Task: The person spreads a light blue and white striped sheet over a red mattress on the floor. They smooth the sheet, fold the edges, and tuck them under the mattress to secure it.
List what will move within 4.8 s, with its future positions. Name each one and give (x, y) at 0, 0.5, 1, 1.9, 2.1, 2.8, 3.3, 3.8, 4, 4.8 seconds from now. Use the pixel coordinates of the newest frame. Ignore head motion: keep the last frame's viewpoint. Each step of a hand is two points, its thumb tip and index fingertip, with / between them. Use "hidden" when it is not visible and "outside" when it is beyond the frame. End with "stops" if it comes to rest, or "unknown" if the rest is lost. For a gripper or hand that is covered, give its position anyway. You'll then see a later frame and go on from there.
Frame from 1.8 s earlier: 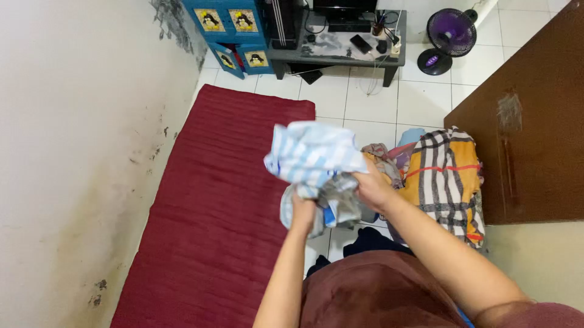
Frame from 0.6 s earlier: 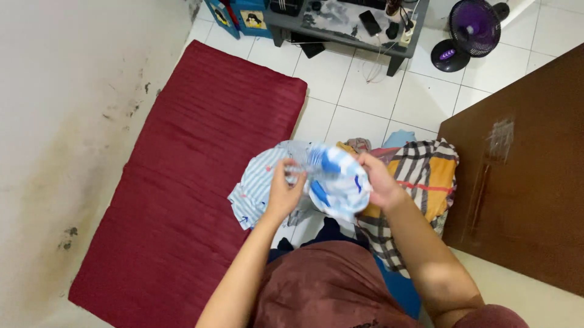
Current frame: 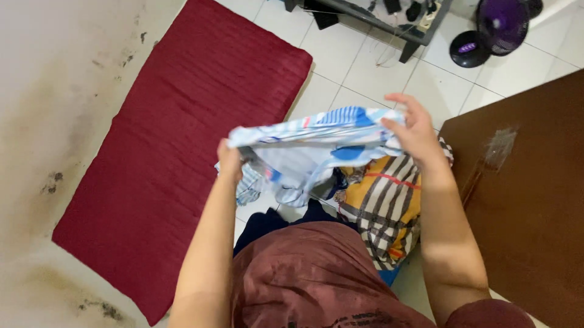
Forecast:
light blue and white striped sheet: (306, 150) (209, 103) (220, 94) outside outside outside (182, 12) outside outside outside
left hand: (238, 136)/(239, 137) (233, 86)/(212, 73) (228, 89)/(216, 72) outside outside outside outside outside outside outside/(202, 13)
right hand: (380, 129)/(387, 96) (294, 111)/(291, 102) (238, 67)/(244, 73) outside outside outside outside/(213, 3) outside outside outside

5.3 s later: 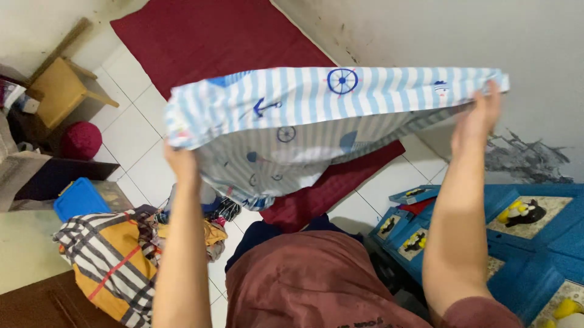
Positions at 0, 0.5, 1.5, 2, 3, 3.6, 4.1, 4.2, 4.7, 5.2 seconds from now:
light blue and white striped sheet: (306, 118) (268, 144) (263, 151) (261, 146) (314, 140) (295, 78) (267, 115) (256, 117) stops
left hand: (194, 131)/(182, 131) (287, 157)/(285, 151) (221, 160)/(226, 156) (258, 165)/(256, 141) (303, 158)/(297, 123) (258, 79)/(254, 57) (300, 178)/(294, 139) (313, 175)/(301, 144) (252, 179)/(256, 173) (282, 161)/(290, 146)
right hand: (474, 91)/(492, 76) (290, 138)/(283, 143) (291, 145)/(312, 124) (275, 168)/(268, 143) (366, 138)/(363, 136) (398, 112)/(405, 101) (329, 129)/(341, 104) (312, 137)/(320, 112) (329, 135)/(331, 117) (310, 158)/(311, 151)

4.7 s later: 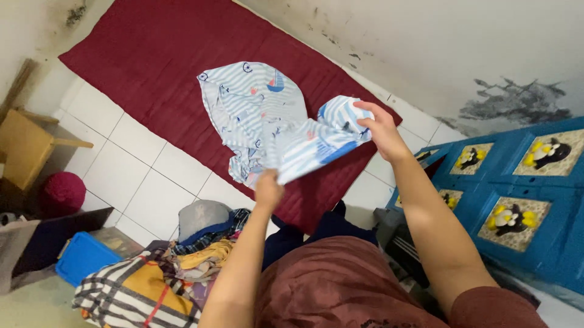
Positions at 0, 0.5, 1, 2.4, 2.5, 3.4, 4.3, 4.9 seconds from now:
light blue and white striped sheet: (274, 123) (269, 123) (290, 115) (341, 143) (338, 144) (329, 141) (320, 133) (296, 137)
left hand: (277, 185)/(279, 178) (303, 159)/(306, 142) (339, 148)/(338, 145) (375, 110)/(378, 101) (376, 105)/(375, 106) (365, 88)/(362, 87) (364, 142)/(364, 135) (340, 177)/(337, 176)
right hand: (359, 122)/(356, 102) (335, 150)/(334, 142) (369, 136)/(362, 127) (391, 117)/(389, 119) (390, 118)/(394, 113) (382, 131)/(387, 139) (383, 145)/(376, 144) (354, 167)/(356, 167)

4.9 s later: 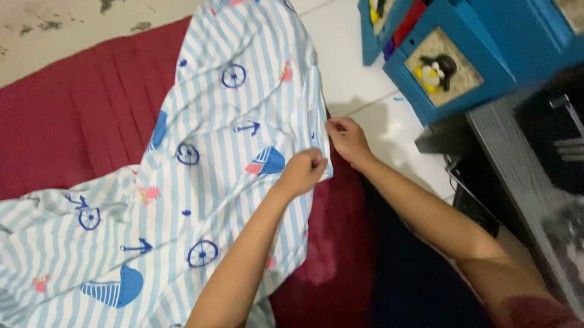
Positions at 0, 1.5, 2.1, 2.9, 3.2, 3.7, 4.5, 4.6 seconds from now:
light blue and white striped sheet: (187, 200) (189, 246) (208, 260) (228, 303) (234, 283) (259, 249) (257, 257) (255, 256)
left hand: (327, 163)/(322, 166) (315, 246)/(300, 215) (346, 247)/(346, 246) (343, 311)/(349, 306) outside/(328, 292) (324, 302)/(327, 293) outside outside
right hand: (326, 123)/(327, 121) (323, 184)/(326, 167) (339, 239)/(328, 230) (358, 272)/(332, 269) (389, 258)/(378, 258) (423, 283)/(413, 281) (393, 282)/(393, 277) (386, 286)/(388, 284)

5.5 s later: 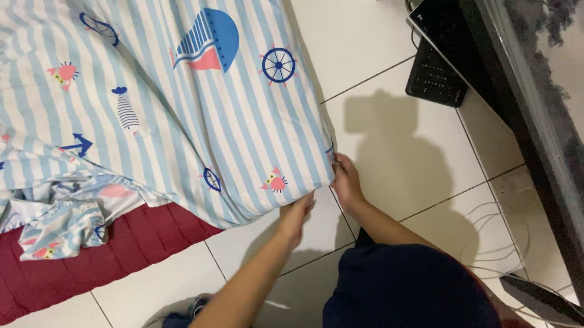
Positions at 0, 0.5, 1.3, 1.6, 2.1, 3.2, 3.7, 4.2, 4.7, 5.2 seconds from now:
light blue and white striped sheet: (164, 114) (168, 125) (172, 128) (171, 126) (165, 138) (105, 125) (117, 121) (128, 102) (97, 88) (102, 81)
left hand: (316, 188)/(304, 192) (294, 202)/(286, 200) (266, 204)/(265, 208) (286, 201)/(286, 205) (269, 209)/(264, 201) (178, 123)/(131, 114) (244, 71)/(225, 49) (239, 21)/outside outside (231, 14)/outside
right hand: (332, 161)/(330, 155) (327, 167)/(323, 166) (326, 132)/(318, 137) (325, 140)/(322, 143) (294, 160)/(309, 114) (245, 154)/(235, 116) (260, 98)/(261, 62) (265, 59)/(279, 11) (252, 62)/(247, 1) (266, 64)/(259, 12)

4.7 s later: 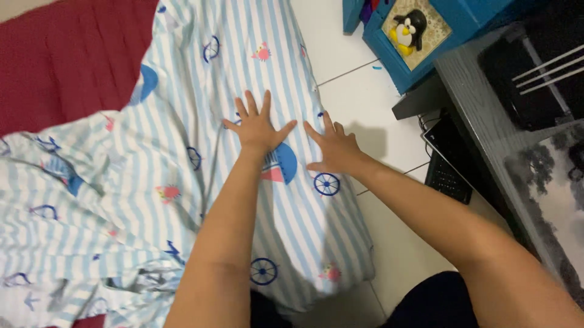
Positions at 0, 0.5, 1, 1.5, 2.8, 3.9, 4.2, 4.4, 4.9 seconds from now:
light blue and white striped sheet: (187, 187) (182, 175) (190, 155) (193, 129) (228, 92) (227, 98) (226, 109) (212, 117) (222, 110)
left hand: (294, 123)/(267, 93) (294, 133)/(273, 96) (290, 115)/(271, 93) (290, 56)/(271, 30) outside outside outside (56, 56)/(42, 59) outside
right hand: (308, 169)/(305, 124) (314, 166)/(309, 126) (305, 135)/(308, 125) (284, 23)/(285, 9) (252, 1)/(248, 2) outside outside/(254, 2) (258, 4)/(254, 4) outside/(266, 9)

